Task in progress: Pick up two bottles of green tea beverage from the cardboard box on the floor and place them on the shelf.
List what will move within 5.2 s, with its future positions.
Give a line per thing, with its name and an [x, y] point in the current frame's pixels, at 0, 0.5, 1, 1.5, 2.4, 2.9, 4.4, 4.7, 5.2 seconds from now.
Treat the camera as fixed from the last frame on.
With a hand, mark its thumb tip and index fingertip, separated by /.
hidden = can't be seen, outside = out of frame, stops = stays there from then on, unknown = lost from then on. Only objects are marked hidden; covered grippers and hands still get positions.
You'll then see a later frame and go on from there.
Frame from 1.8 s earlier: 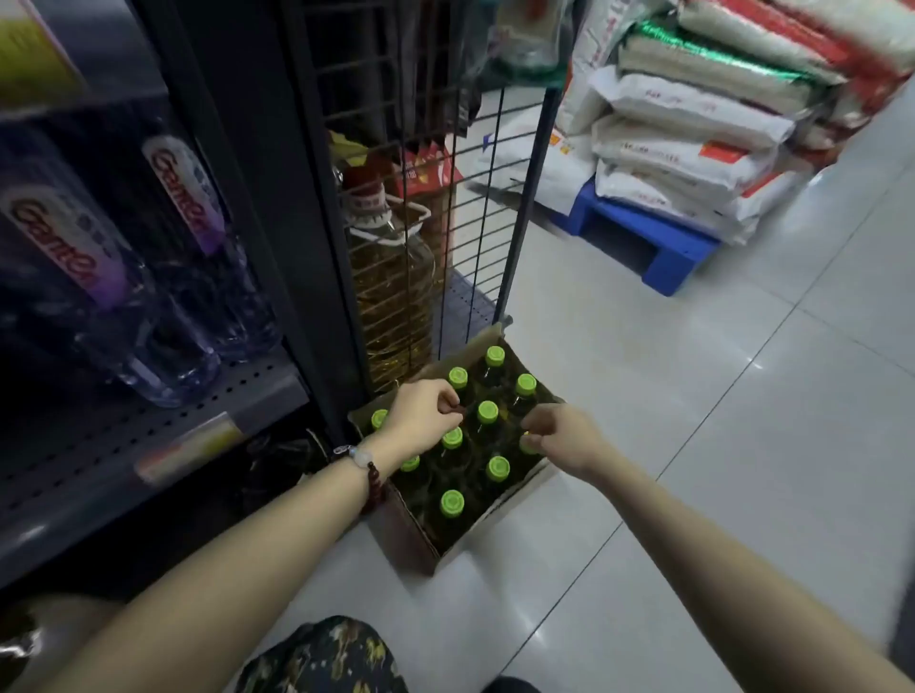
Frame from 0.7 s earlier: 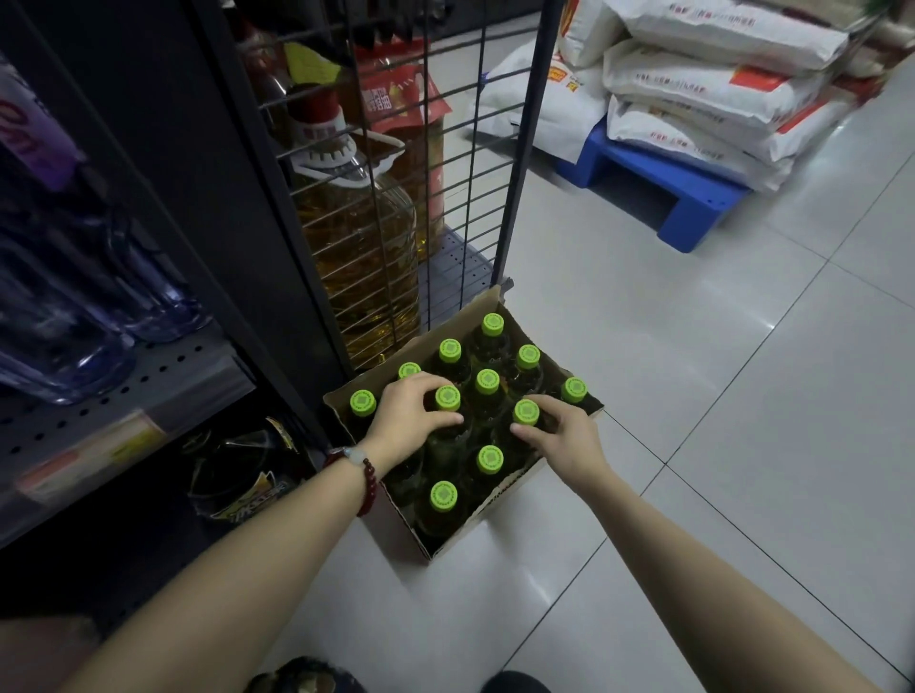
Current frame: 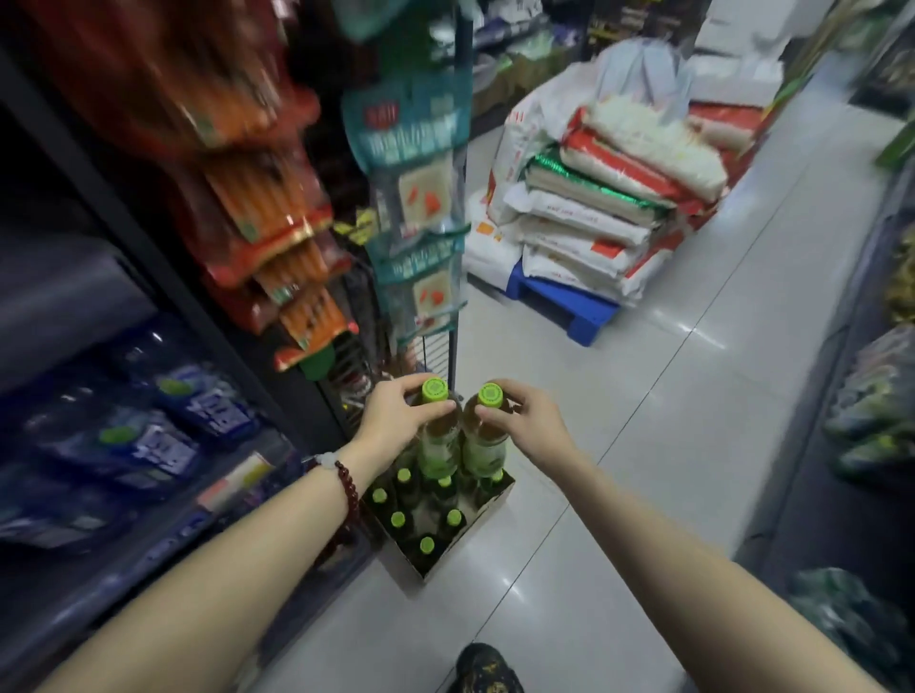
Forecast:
green tea bottle: [437, 436] [97, 229] hidden hidden hidden hidden hidden hidden hidden
green tea bottle: [485, 436] [369, 274] hidden hidden hidden hidden hidden hidden hidden
left hand: [456, 403]/[444, 379] [223, 46]/outside unknown
right hand: [475, 411]/[478, 396] [321, 109]/[341, 136] unknown

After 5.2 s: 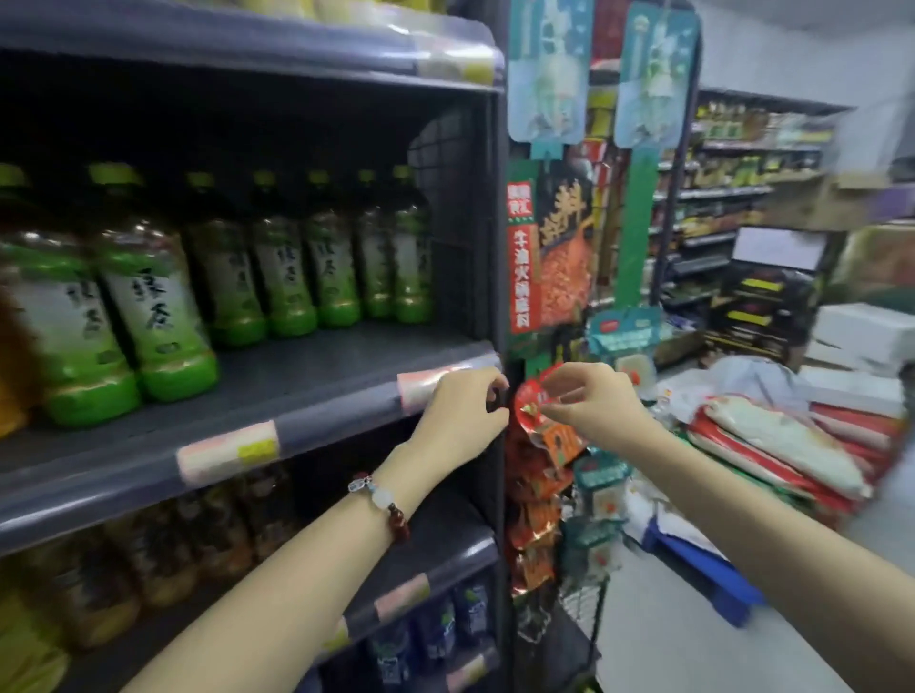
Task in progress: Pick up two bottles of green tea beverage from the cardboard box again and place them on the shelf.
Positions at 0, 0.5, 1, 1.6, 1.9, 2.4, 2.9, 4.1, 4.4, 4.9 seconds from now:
green tea bottle: hidden outside outside outside outside outside outside [626, 570] [618, 507] [543, 403]
green tea bottle: hidden outside outside outside outside outside outside [667, 562] [671, 501] [604, 394]
left hand: [503, 407]/[507, 387] [577, 540]/[579, 529] [592, 667]/[596, 661] outside outside outside outside [640, 538]/[640, 537] [635, 455]/[635, 454] [558, 317]/[560, 327]
right hand: [538, 404]/[539, 389] [624, 555]/[626, 541] [620, 689]/[620, 677] outside outside outside outside [662, 545]/[662, 546] [656, 456]/[660, 471] [579, 315]/[587, 344]

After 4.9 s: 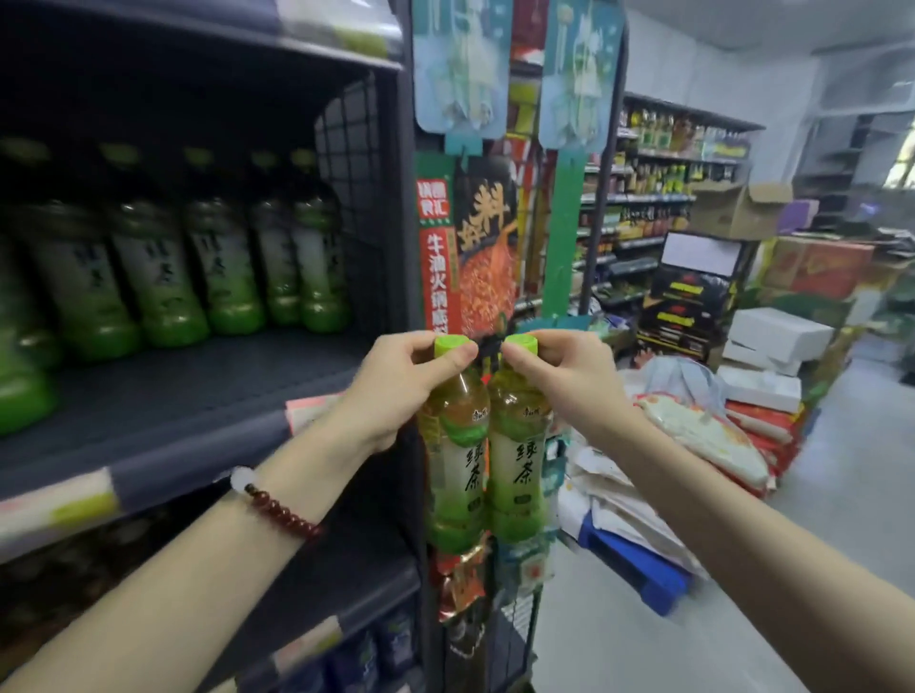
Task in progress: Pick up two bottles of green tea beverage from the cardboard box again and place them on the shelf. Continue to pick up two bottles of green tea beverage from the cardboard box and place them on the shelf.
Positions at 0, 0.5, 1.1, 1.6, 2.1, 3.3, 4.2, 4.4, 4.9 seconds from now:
green tea bottle: [455, 446] [257, 382] [1, 243] [51, 310] [58, 308] [80, 283] [80, 283] [80, 283] hidden
green tea bottle: [518, 440] [357, 363] [158, 256] [170, 294] [178, 293] [188, 276] [188, 276] [188, 276] hidden
left hand: [477, 345]/[479, 356] [261, 204]/[278, 246] outside [39, 155]/[29, 138] [123, 357]/[40, 298] [111, 352]/[83, 358] [491, 458]/[475, 453] [541, 517]/[527, 508] [563, 631]/[553, 627]
right hand: [501, 342]/[512, 372] [306, 209]/[330, 243] [78, 64]/[83, 84] [85, 139]/[110, 146] [159, 353]/[182, 311] [195, 358]/[220, 315] [533, 490]/[542, 467] [587, 544]/[593, 523] [615, 674]/[617, 659]

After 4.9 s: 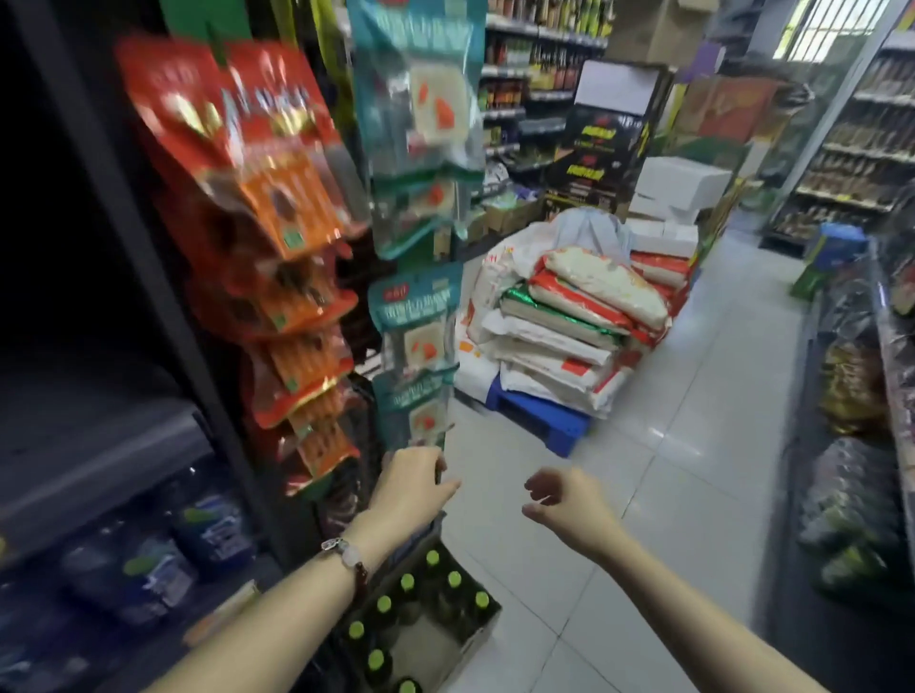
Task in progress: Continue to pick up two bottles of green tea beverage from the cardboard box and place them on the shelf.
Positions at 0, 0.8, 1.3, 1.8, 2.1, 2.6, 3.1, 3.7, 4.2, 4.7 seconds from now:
green tea bottle: [407, 689] [407, 689] [407, 689] outside [410, 685] [413, 680] [412, 624] [370, 491] outside hidden
green tea bottle: [478, 610] [478, 610] [473, 618] [466, 624] [463, 624] [460, 626] [445, 607] [433, 479] [155, 270] hidden
left hand: [458, 471]/[445, 470] [425, 631]/[416, 626] [434, 669]/[433, 657] outside/[426, 677] [428, 673]/[424, 657] [425, 662]/[417, 654] [421, 599]/[412, 589] [403, 441]/[382, 413] unknown
right hand: [524, 507]/[526, 491] [478, 626]/[482, 615] [479, 606]/[481, 594] [462, 617]/[469, 595] [458, 616]/[464, 602] [455, 615]/[460, 603] [438, 588]/[444, 576] [419, 428]/[418, 420] outside unknown

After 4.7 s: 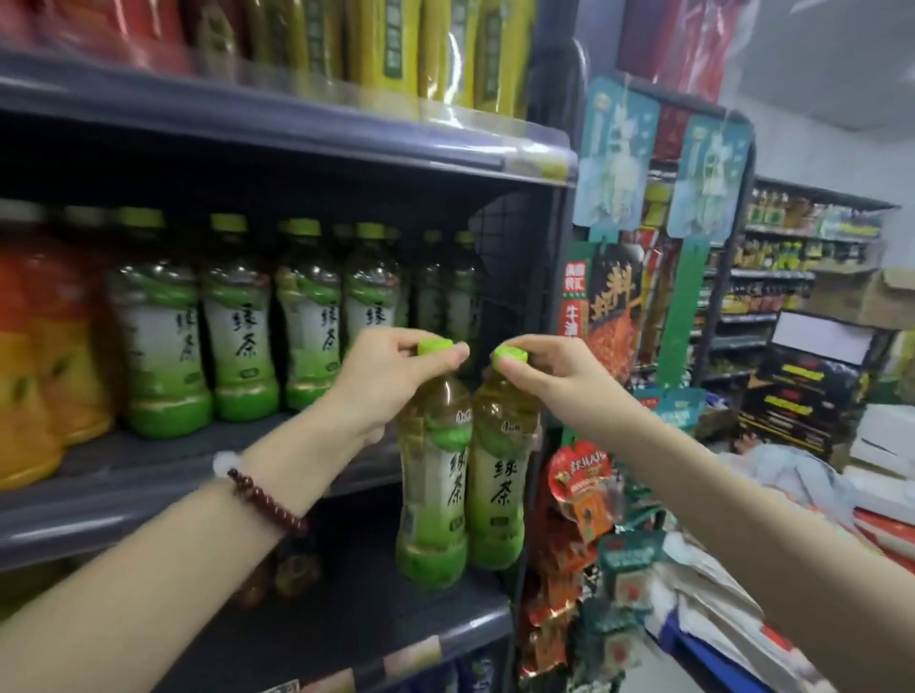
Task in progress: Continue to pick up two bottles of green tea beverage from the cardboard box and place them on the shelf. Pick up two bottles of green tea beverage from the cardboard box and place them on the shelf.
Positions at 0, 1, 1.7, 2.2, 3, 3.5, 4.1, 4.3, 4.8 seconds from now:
green tea bottle: [433, 464] [426, 333] [414, 334] [419, 332] [427, 320] stops
green tea bottle: [500, 460] [485, 327] [476, 331] [477, 328] [479, 319] stops
left hand: [469, 351]/[466, 358] [457, 238]/[451, 220] [443, 342]/[389, 268] [446, 374]/[398, 336] [439, 356]/[404, 326] [436, 357]/[399, 317] [485, 405]/[488, 383] [522, 450]/[527, 434] [612, 576]/[610, 570]
right hand: [496, 359]/[485, 362] [486, 229]/[476, 235] [462, 357]/[485, 321] [467, 355]/[491, 324] [474, 342]/[500, 323] [479, 365]/[498, 335] [521, 411]/[521, 392] [570, 455]/[574, 440] [671, 595]/[670, 583]

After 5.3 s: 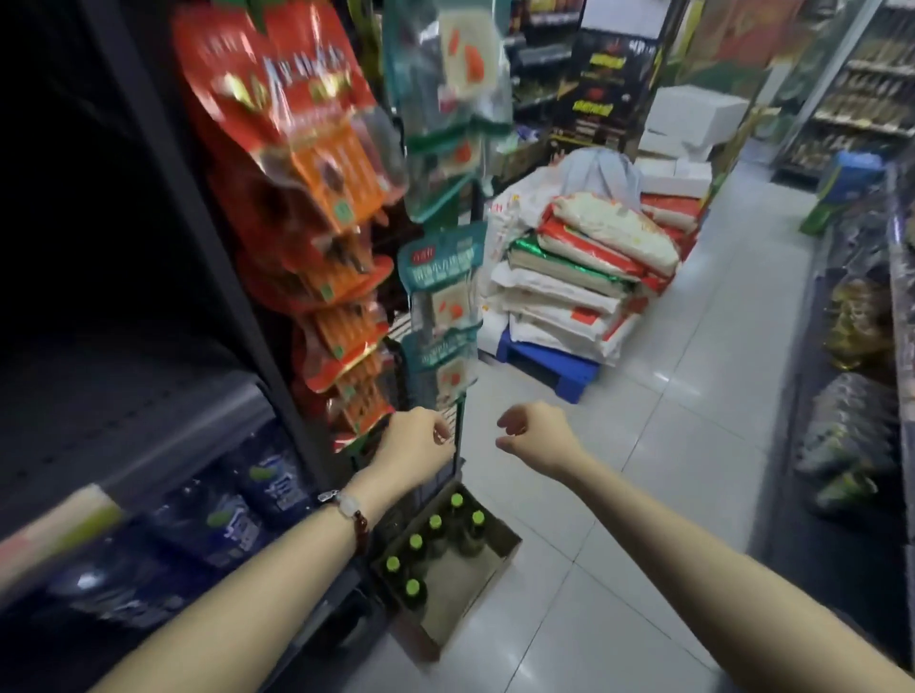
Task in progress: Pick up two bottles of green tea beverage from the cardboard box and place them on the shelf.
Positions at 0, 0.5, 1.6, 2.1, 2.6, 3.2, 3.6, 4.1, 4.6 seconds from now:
green tea bottle: [416, 553] hidden [422, 554] [422, 555] [426, 548] [454, 479] [529, 292] outside hidden
green tea bottle: [475, 533] [475, 533] [472, 535] [468, 539] [456, 545] [504, 473] [637, 264] outside hidden
left hand: [449, 440]/[450, 437] [442, 541]/[443, 534] [427, 546]/[419, 528] [429, 549]/[422, 535] [434, 533]/[426, 520] [468, 429]/[456, 405] [543, 187]/[523, 163] unknown
right hand: [497, 436]/[499, 422] [490, 545]/[490, 537] [476, 522]/[483, 513] [463, 533]/[465, 521] [450, 530]/[452, 518] [490, 439]/[487, 431] [583, 199]/[571, 204] outside unknown

